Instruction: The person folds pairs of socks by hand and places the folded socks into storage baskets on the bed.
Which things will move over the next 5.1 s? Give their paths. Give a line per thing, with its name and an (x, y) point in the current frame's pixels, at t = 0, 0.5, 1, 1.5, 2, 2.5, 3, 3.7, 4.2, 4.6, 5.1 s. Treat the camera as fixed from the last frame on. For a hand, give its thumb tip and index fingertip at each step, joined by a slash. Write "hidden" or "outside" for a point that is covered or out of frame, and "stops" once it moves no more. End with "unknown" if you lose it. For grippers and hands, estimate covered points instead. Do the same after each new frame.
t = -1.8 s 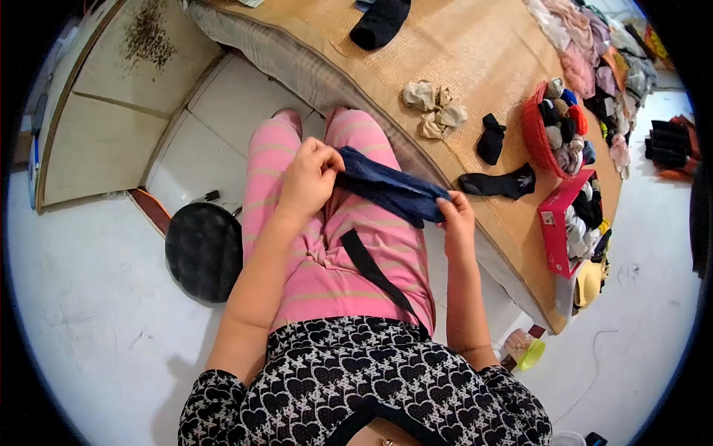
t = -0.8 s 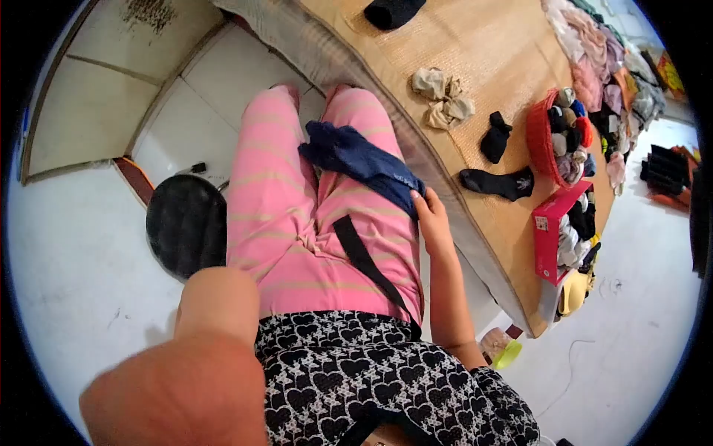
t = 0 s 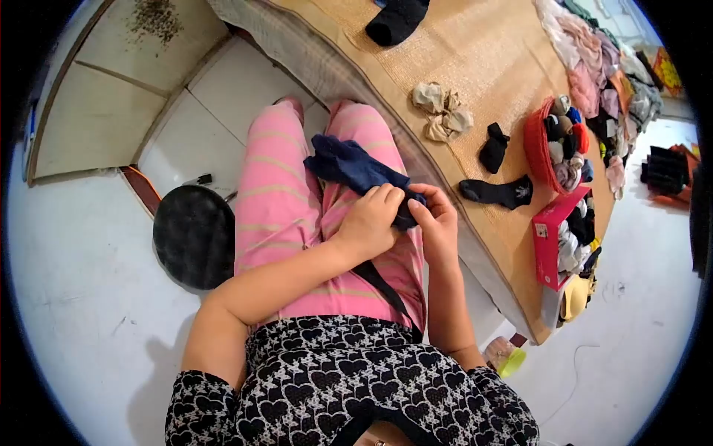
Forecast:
navy blue pair of socks: (365, 174) (394, 200) (386, 167) (387, 162) (385, 165) (383, 150) (381, 161) (383, 175) stops
left hand: (400, 225)/(402, 197) (394, 259)/(415, 250) (388, 218)/(380, 206) (384, 204)/(370, 175) (380, 191)/(362, 197) (382, 192)/(381, 169) (371, 174)/(362, 168) (380, 207)/(385, 187) (373, 211)/(383, 193) (375, 186)/(367, 171) (380, 192)/(372, 173)
right hand: (412, 199)/(412, 187) (392, 150)/(359, 161) (409, 157)/(418, 140) (389, 218)/(394, 200) (390, 201)/(403, 184) (393, 173)/(393, 168) (385, 198)/(392, 178) (399, 176)/(407, 168) (385, 177)/(396, 168) (380, 152)/(381, 144) (389, 168)/(391, 155)

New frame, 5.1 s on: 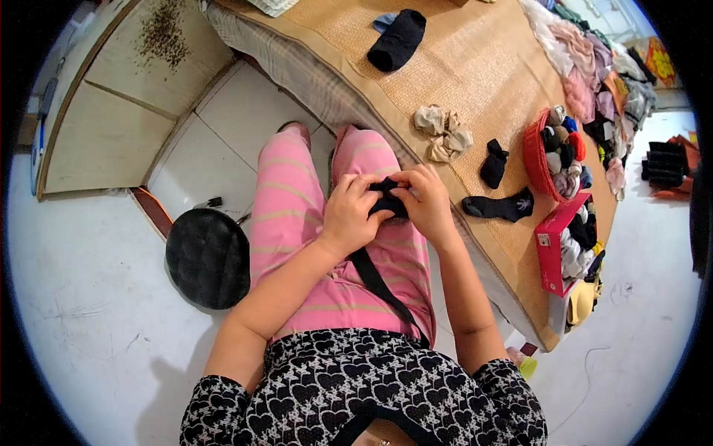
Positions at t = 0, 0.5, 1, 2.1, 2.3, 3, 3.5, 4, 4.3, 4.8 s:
navy blue pair of socks: (387, 197) (397, 201) (398, 205) (406, 218) (399, 209) (396, 212) (456, 194) (575, 230) stops
left hand: (388, 214)/(380, 196) (391, 214)/(392, 196) (392, 217)/(396, 190) (397, 222)/(405, 204) (391, 212)/(395, 194) (369, 210)/(389, 194) (389, 228)/(402, 228) (391, 213)/(398, 213) (396, 217)/(402, 216) (387, 216)/(394, 213)
right hand: (396, 191)/(397, 179) (408, 201)/(417, 199) (402, 203)/(406, 190) (425, 202)/(404, 201) (413, 213)/(400, 198) (381, 216)/(392, 190) (446, 210)/(462, 193) (567, 242)/(577, 235) (563, 234)/(570, 230) (496, 217)/(500, 205)

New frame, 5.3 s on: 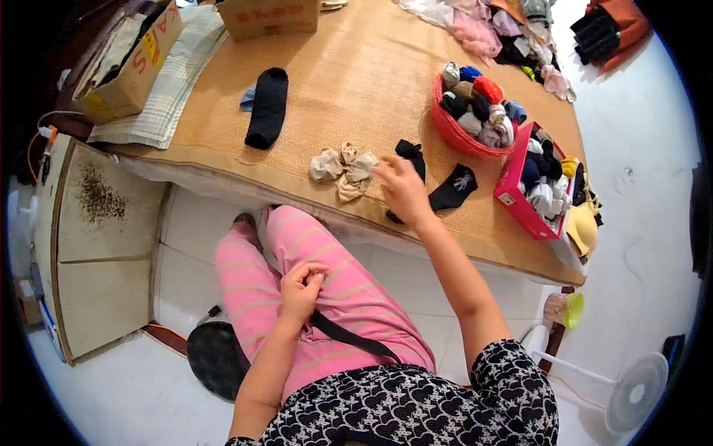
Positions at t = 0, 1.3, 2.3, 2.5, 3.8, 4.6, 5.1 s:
beige pair of sheer socks: (343, 169) (284, 238) (284, 256) (289, 253) (311, 253) (294, 268) (321, 266)
left hand: (320, 276)/(324, 269) (270, 259)/(275, 253) (255, 260)/(260, 256) (257, 262)/(263, 257) (251, 267)/(262, 263) (230, 275)/(239, 264) (288, 280)/(279, 261)
right hand: (386, 185)/(377, 171) (312, 234)/(316, 220) (335, 274)/(332, 271) (361, 242)/(353, 245) (356, 276)/(360, 277) (336, 288)/(324, 279) (352, 259)/(347, 262)

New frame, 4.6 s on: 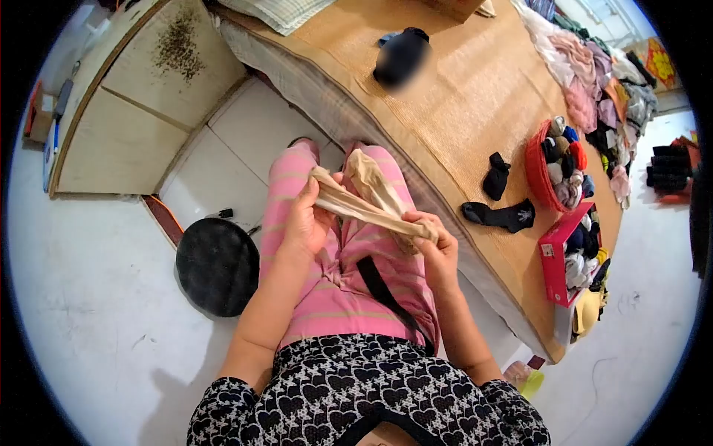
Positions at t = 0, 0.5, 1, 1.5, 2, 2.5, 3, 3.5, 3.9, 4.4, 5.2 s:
beige pair of sheer socks: (370, 205) (391, 218) (408, 222) (391, 198) (386, 202) (393, 210) (392, 199) (386, 193) (381, 193) (383, 201) (384, 200)
left hand: (313, 177)/(326, 172) (363, 212)/(360, 191) (376, 236)/(373, 224) (351, 137)/(351, 147) (367, 172)/(352, 163) (364, 173)/(371, 168) (393, 229)/(407, 213) (399, 229)/(401, 225) (391, 235)/(392, 213) (385, 224)/(383, 218) (376, 216)/(370, 209)
right hand: (417, 241)/(410, 227) (441, 223)/(433, 223) (487, 212)/(478, 206) (441, 220)/(442, 225) (414, 235)/(426, 232) (415, 241)/(422, 244) (420, 236)/(421, 242) (414, 243)/(420, 221) (403, 220)/(406, 218) (404, 232)/(409, 224) (395, 219)/(401, 213)

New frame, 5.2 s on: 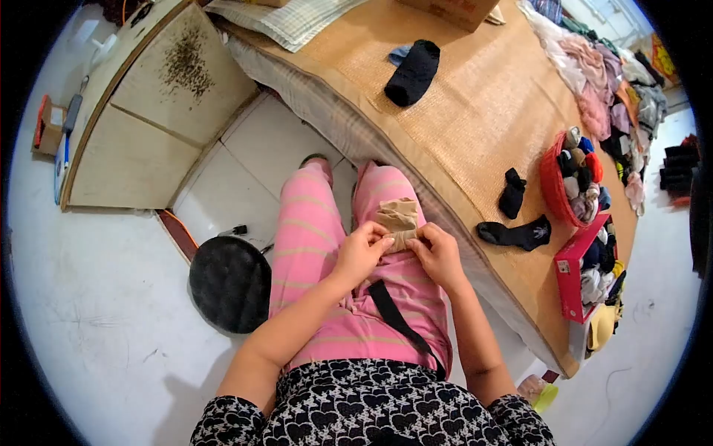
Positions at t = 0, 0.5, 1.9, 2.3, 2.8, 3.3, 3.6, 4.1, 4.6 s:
beige pair of sheer socks: (398, 224) (398, 221) (398, 237) (409, 246) (407, 246) (481, 218) (587, 177) (570, 181) (570, 181)
long plain black sock: (413, 74) (413, 74) (413, 74) (413, 74) (413, 74) (413, 74) (413, 74) (413, 74) (471, 139)
left hand: (390, 240)/(384, 232) (385, 235)/(386, 223) (395, 243)/(402, 223) (409, 261)/(400, 251) (399, 234)/(397, 234) (431, 234)/(428, 231) (424, 232)/(424, 229) (410, 139)/(417, 112) (468, 177)/(480, 177)
right hand: (408, 244)/(414, 238) (409, 236)/(410, 224) (415, 244)/(409, 233) (417, 252)/(425, 240) (421, 249)/(417, 241) (491, 229)/(487, 214) (586, 189)/(591, 174) (555, 191)/(568, 182) (507, 231)/(522, 220)

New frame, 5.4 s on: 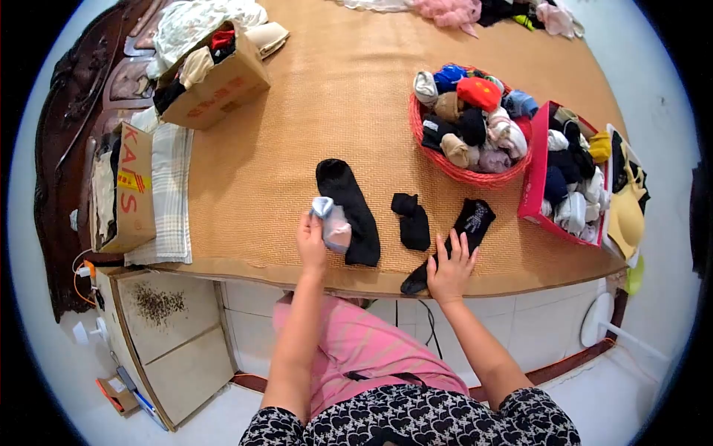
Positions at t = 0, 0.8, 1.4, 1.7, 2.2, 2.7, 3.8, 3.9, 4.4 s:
long plain black sock: (353, 209) (353, 209) (353, 209) (353, 209) (353, 209) (353, 209) (352, 224) (357, 229) (378, 262)
small crumpled black sock: (411, 221) (412, 216) (390, 247) (359, 266) (391, 278) (447, 237) (450, 239) (451, 239) (447, 226)
left hand: (315, 212)/(323, 210) (420, 243)/(420, 219) (376, 251)/(399, 236) (344, 268)/(360, 259) (386, 292)/(392, 279) (374, 288)/(375, 279) (360, 278)/(357, 268) (365, 279)/(364, 272) (387, 315)/(394, 310)
right hand: (432, 258)/(440, 237) (433, 259)/(441, 238) (434, 261)/(442, 242) (442, 260)/(443, 250) (398, 295)/(403, 272) (456, 253)/(459, 250) (468, 249)/(475, 240) (463, 255)/(472, 245) (461, 246)/(468, 232)

